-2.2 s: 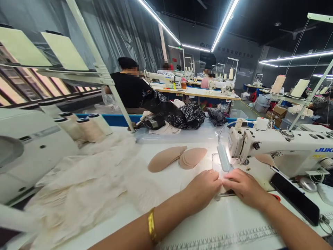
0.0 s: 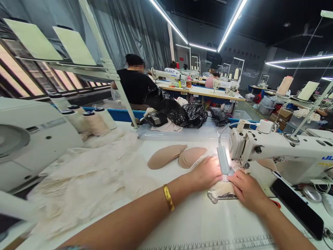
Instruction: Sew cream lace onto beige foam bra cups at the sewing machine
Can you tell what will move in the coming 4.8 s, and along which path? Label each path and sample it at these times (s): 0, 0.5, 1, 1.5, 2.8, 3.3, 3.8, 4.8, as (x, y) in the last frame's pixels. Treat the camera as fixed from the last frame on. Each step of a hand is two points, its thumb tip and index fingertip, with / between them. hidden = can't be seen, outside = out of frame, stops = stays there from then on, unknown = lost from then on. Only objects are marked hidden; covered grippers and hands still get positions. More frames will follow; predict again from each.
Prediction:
beige foam bra cup with cream lace: (223, 183) (213, 182) (217, 204) (217, 212) (226, 204) (224, 195) (224, 194) (226, 190)
left hand: (228, 175)/(226, 176) (227, 226)/(225, 214) (198, 184)/(203, 185) (208, 194)/(210, 192) (213, 216)/(212, 225) unknown
right hand: (236, 183)/(228, 182) (222, 186)/(225, 174) (234, 221)/(240, 199) (231, 216)/(239, 190) (232, 190)/(229, 199) (237, 183)/(227, 186) (238, 183)/(227, 184) (239, 191)/(226, 199)

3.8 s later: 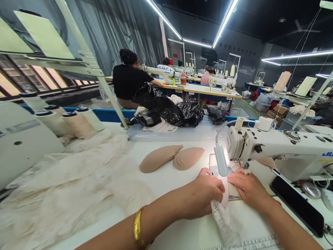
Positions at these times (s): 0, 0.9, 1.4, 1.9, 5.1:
beige foam bra cup with cream lace: (223, 194) (224, 191) (228, 186) (229, 179) (227, 178)
right hand: (237, 182)/(225, 184) (238, 192)/(225, 200) (242, 185)/(230, 183) (242, 179)/(233, 175) (240, 178)/(235, 175)

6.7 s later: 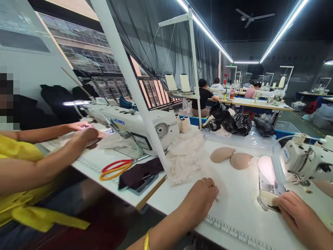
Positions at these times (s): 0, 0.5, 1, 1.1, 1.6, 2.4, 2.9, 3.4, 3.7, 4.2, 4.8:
cream lace piece: (211, 186) (240, 220) (249, 224) (240, 224) (243, 199) (253, 221) (254, 226) (255, 209) (247, 178) (267, 192) (269, 194)
beige foam bra cup: (243, 160) (243, 160) (243, 160) (243, 160) (242, 158) (252, 202) (256, 215) (258, 203) (248, 171) (267, 186) (269, 187)
left hand: (212, 195)/(216, 199) (230, 201)/(228, 207) (246, 203)/(240, 220) (242, 191)/(237, 206) (243, 161)/(241, 166) (242, 188)/(234, 195) (238, 207)/(234, 207) (249, 197)/(245, 198) (244, 185)/(243, 183) (258, 191)/(256, 197) (264, 192)/(259, 199)
right hand: (279, 205)/(271, 209) (258, 208)/(254, 212) (266, 208)/(262, 213) (264, 200)/(265, 213) (260, 187)/(260, 198) (265, 186)/(260, 197) (259, 199)/(263, 200) (271, 201)/(268, 188) (265, 195)/(261, 201) (283, 202)/(271, 200) (284, 205)/(272, 204)

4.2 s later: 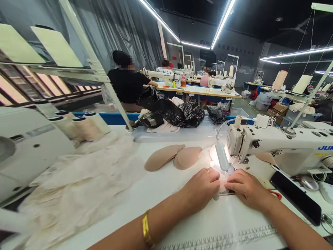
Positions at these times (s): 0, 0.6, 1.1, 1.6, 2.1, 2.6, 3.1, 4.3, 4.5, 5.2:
cream lace piece: (221, 182) (223, 183) (223, 187) (222, 187) (221, 185) (221, 182) (207, 154) (206, 197) (206, 195) (210, 192)
beige foam bra cup: (219, 178) (221, 178) (222, 179) (223, 177) (219, 174) (219, 173) (206, 157) (216, 213) (217, 210) (221, 204)
left hand: (213, 185)/(211, 193) (218, 184)/(213, 193) (223, 184)/(218, 188) (224, 182)/(217, 189) (225, 177)/(223, 178) (224, 173)/(220, 176) (222, 168)/(219, 173) (207, 187)/(211, 179) (206, 185)/(214, 181) (216, 187)/(221, 183)
right hand: (234, 186)/(224, 189) (236, 188)/(225, 192) (236, 185)/(226, 189) (236, 186)/(225, 189) (235, 184)/(225, 182) (235, 183)/(227, 183) (231, 181)/(226, 178) (230, 203)/(234, 178) (229, 204)/(234, 178) (229, 200)/(236, 175)

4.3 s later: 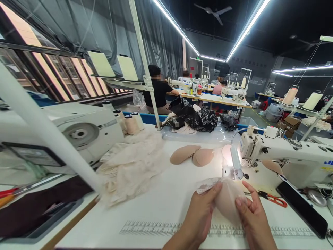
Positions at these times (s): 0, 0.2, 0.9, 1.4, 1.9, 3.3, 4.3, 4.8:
cream lace piece: (219, 191) (218, 189) (222, 187) (223, 186) (234, 223) (235, 203) (235, 186) (235, 184)
beige foam bra cup: (229, 199) (229, 197) (233, 194) (234, 193) (239, 200) (233, 184) (231, 172) (232, 170)
left hand: (222, 180)/(223, 176) (221, 178)/(226, 178) (229, 181)/(232, 180) (233, 178)/(237, 179) (227, 219)/(230, 225) unknown
right hand: (239, 198)/(242, 181) (238, 199)/(242, 181) (238, 196)/(244, 178) (238, 195)/(245, 178) (240, 190)/(236, 197) (247, 183)/(237, 182) (251, 175)/(244, 175) (248, 181)/(242, 176)

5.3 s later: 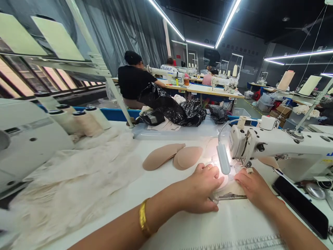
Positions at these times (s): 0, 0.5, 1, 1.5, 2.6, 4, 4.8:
cream lace piece: (229, 183) (230, 182) (228, 185) (225, 179) (226, 178) (227, 175) (215, 160)
beige foam bra cup: (225, 174) (226, 175) (226, 176) (224, 174) (223, 173) (220, 165) (212, 158)
right hand: (242, 178)/(237, 183) (242, 181)/(243, 188) (234, 181)/(228, 181) (237, 179)/(230, 174) (241, 175)/(237, 171) (236, 186)/(231, 189) (236, 182)/(230, 181)

